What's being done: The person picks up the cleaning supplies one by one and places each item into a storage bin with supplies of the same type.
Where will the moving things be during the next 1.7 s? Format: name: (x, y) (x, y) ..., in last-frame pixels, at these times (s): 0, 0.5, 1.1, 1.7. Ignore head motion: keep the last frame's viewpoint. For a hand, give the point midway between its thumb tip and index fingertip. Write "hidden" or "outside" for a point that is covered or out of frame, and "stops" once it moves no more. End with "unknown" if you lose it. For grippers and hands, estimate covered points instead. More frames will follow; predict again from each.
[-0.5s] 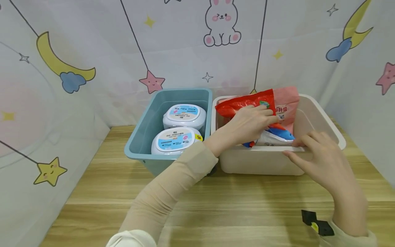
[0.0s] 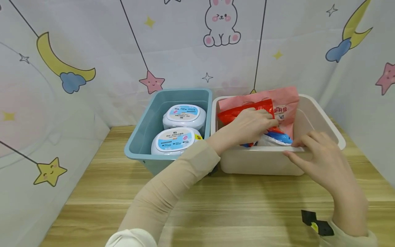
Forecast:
red and blue detergent bag: (256, 126) (255, 130) (253, 133) (252, 134)
left hand: (269, 128) (267, 132) (264, 138) (264, 137)

